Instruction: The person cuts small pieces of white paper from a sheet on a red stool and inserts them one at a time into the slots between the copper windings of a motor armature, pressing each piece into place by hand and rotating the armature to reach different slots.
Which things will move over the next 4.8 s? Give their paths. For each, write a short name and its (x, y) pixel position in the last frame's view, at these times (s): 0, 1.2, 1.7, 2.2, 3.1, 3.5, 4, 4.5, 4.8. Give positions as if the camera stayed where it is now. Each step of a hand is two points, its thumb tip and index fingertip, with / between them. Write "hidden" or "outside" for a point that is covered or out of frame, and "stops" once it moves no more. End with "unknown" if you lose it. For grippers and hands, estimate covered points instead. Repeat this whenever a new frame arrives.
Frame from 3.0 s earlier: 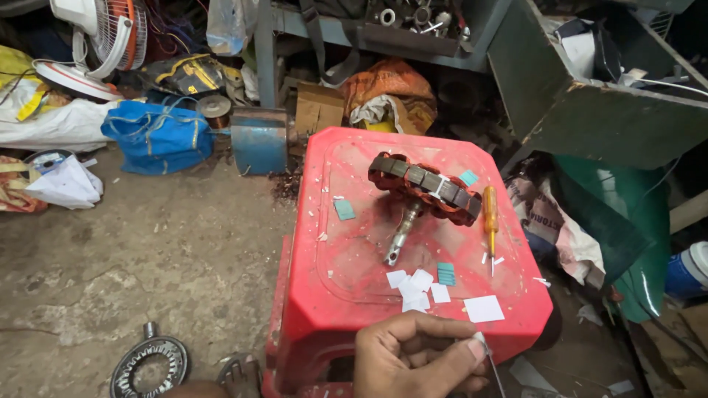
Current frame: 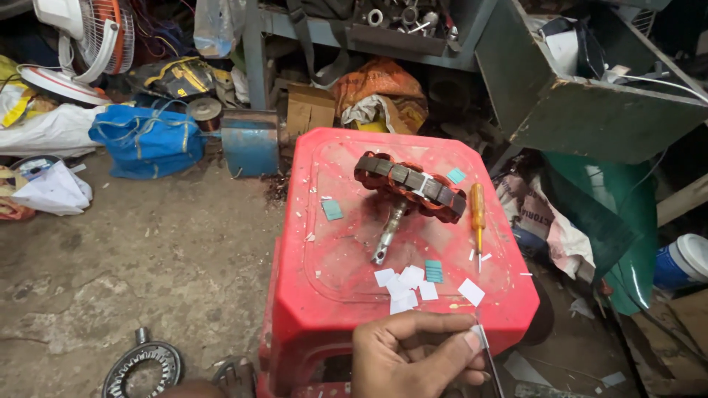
motor armature with copper windings: (409, 188) (409, 188) (409, 188) (409, 188) (409, 188) (409, 188) (409, 188) (438, 231) (410, 188)
small white paper piece: (478, 335) outside (474, 378) (442, 339) (449, 342) (452, 343) (467, 295) (483, 246) (493, 216)
left hand: (469, 336)/(472, 329) outside/(487, 363) (463, 388)/(472, 361) (431, 355)/(434, 340) (441, 357)/(439, 349) (430, 345)/(430, 332) (448, 363)/(455, 352) (463, 253)/(494, 207) (432, 216)/(449, 183)

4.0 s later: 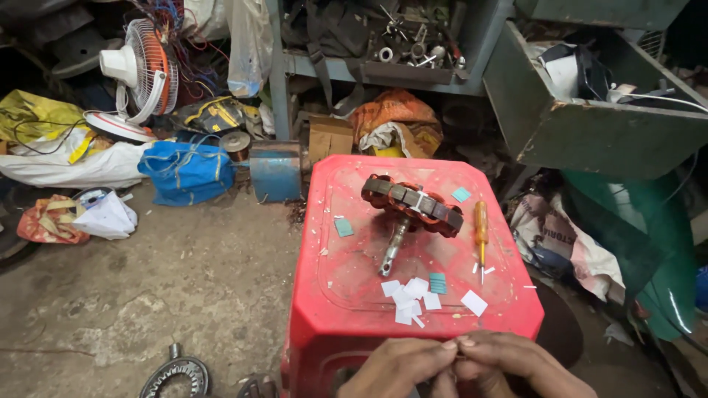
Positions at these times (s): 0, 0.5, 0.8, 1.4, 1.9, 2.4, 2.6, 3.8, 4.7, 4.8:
motor armature with copper windings: (412, 206) (441, 242) (418, 205) (416, 204) (415, 207) (415, 212) (414, 212) (408, 206) (413, 213) (414, 213)
small white paper piece: (471, 301) (483, 255) (491, 227) (451, 223) (439, 230) hidden hidden (476, 223) (439, 217) (438, 217)
left hand: (450, 360)/(453, 347) (456, 257)/(475, 215) (434, 228)/(445, 198) (422, 214)/(425, 182) (423, 219)/(428, 182) (414, 219)/(421, 188) (407, 219)/(419, 189) (437, 224)/(416, 188) (431, 225)/(410, 193) (431, 225)/(410, 191)
right hand: (469, 364)/(473, 345) (536, 225)/(535, 218) (497, 227)/(493, 215) (451, 228)/(450, 211) (445, 236)/(441, 215) (440, 232)/(436, 218) (438, 233)/(435, 217) (487, 224)/(490, 212) (458, 224)/(460, 212) (457, 222)/(458, 213)

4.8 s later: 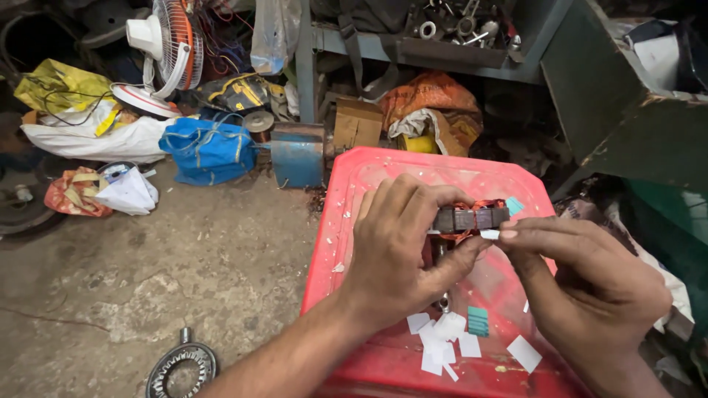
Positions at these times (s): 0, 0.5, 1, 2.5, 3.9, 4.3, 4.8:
motor armature with copper windings: (455, 220) (455, 219) (455, 219) (452, 225) (439, 242) (453, 268) (451, 266)
small white paper piece: (490, 234) (484, 241) (480, 238) (513, 245) (538, 256) (526, 263) (525, 250)
left hand: (482, 246)/(458, 200) (477, 246)/(456, 196) (476, 244)/(458, 197) (469, 267)/(463, 205) (487, 265)/(454, 195) (445, 284)/(444, 205) (456, 285)/(452, 229)
right hand: (516, 242)/(518, 232) (513, 249)/(511, 243) (499, 254)/(501, 237) (532, 254)/(539, 248) (545, 256)/(559, 252) (530, 262)/(539, 254) (534, 245)/(539, 243)

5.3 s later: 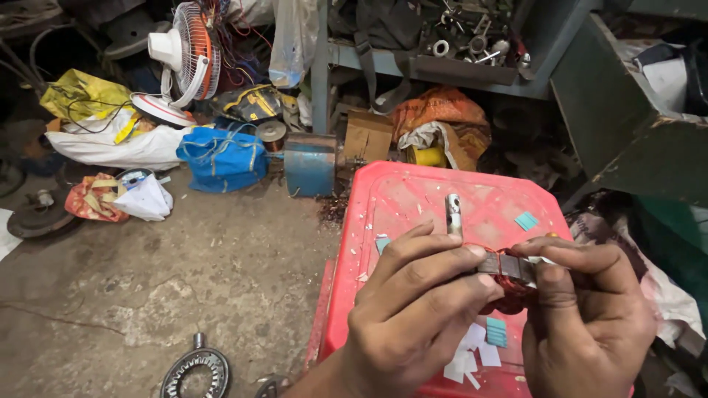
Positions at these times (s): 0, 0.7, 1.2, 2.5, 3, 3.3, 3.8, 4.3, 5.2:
motor armature with copper windings: (494, 273) (464, 272) (474, 313) (498, 250) (501, 250) (496, 252) (507, 252) (521, 249) (517, 254)
yellow-handled screwdriver: (537, 284) (537, 284) (537, 284) (637, 224) (616, 258) (601, 282) (572, 328) (707, 309) (644, 338)
small white paper piece: (539, 261) (536, 275) (523, 292) hidden (505, 300) stops
left hand: (493, 296)/(489, 279) (523, 337)/(471, 252) (477, 342)/(468, 247) (532, 285)/(511, 233) (537, 281)/(514, 234) (531, 281)/(513, 234) (519, 280)/(521, 236) (510, 269)/(536, 228) (506, 273)/(533, 232)
right hand: (551, 263)/(550, 265) (541, 276)/(538, 269) (529, 287)/(535, 288) (632, 247)/(609, 231) unknown

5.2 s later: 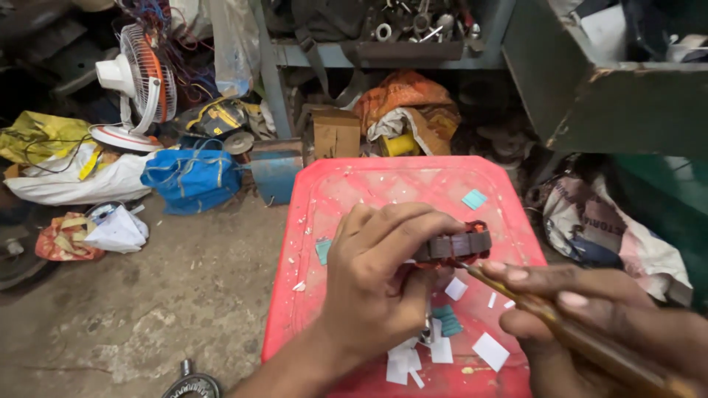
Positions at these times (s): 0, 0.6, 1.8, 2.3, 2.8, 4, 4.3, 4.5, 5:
motor armature with copper windings: (437, 248) (439, 251) (423, 248) (423, 247) (420, 250) stops
yellow-handled screwdriver: (570, 328) (668, 245) (502, 256) stops
small white paper piece: (456, 289) (456, 289) (509, 254) (474, 263) (491, 264) (470, 264) (466, 264) (465, 265) (455, 264)
left hand: (431, 269)/(448, 222) (465, 272)/(445, 232) (453, 269)/(430, 226) (442, 272)/(427, 227) (454, 269)/(429, 227) (444, 276)/(431, 230) (424, 276)/(430, 230) stops
right hand: (518, 300)/(565, 280) (692, 236)/(684, 207) (515, 268)/(529, 249) (497, 268)/(499, 266) (509, 258)/(524, 273) (480, 278)/(489, 271) (471, 287)/(470, 273) (474, 291)/(481, 267) (466, 307)/(459, 268)

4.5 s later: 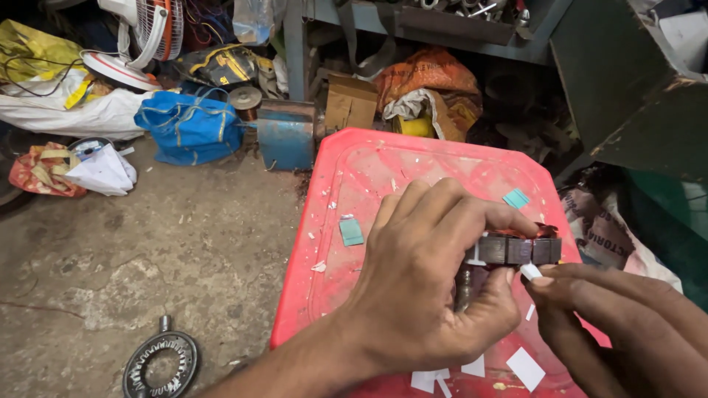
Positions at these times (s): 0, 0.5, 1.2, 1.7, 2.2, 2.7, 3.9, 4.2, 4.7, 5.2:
motor armature with copper windings: (498, 250) (502, 253) (491, 245) (490, 253) (489, 242) (470, 261) (442, 255) stops
small white paper piece: (530, 272) (529, 272) (507, 267) (507, 270) (506, 242) (482, 267) (441, 268) stops
small white paper piece: (473, 366) (473, 366) (473, 366) (473, 366) (473, 366) (473, 366) (560, 345) (568, 343) (552, 334) (535, 325)
left hand: (500, 282)/(516, 235) (500, 285)/(521, 231) (502, 287)/(485, 222) (492, 291)/(483, 225) (488, 288)/(475, 226) (472, 315)/(453, 230) (526, 387)/(543, 352) (533, 375)/(554, 347) (519, 349)/(517, 324) (508, 343)/(533, 331)
right hand: (532, 301)/(555, 278) (531, 321)/(537, 277) (520, 280)/(551, 227) (513, 291)/(550, 243) (506, 270)/(549, 233) outside/(511, 380) (576, 364)/(586, 345) (574, 347)/(591, 343) (544, 320)/(555, 308) (539, 337)/(561, 310)

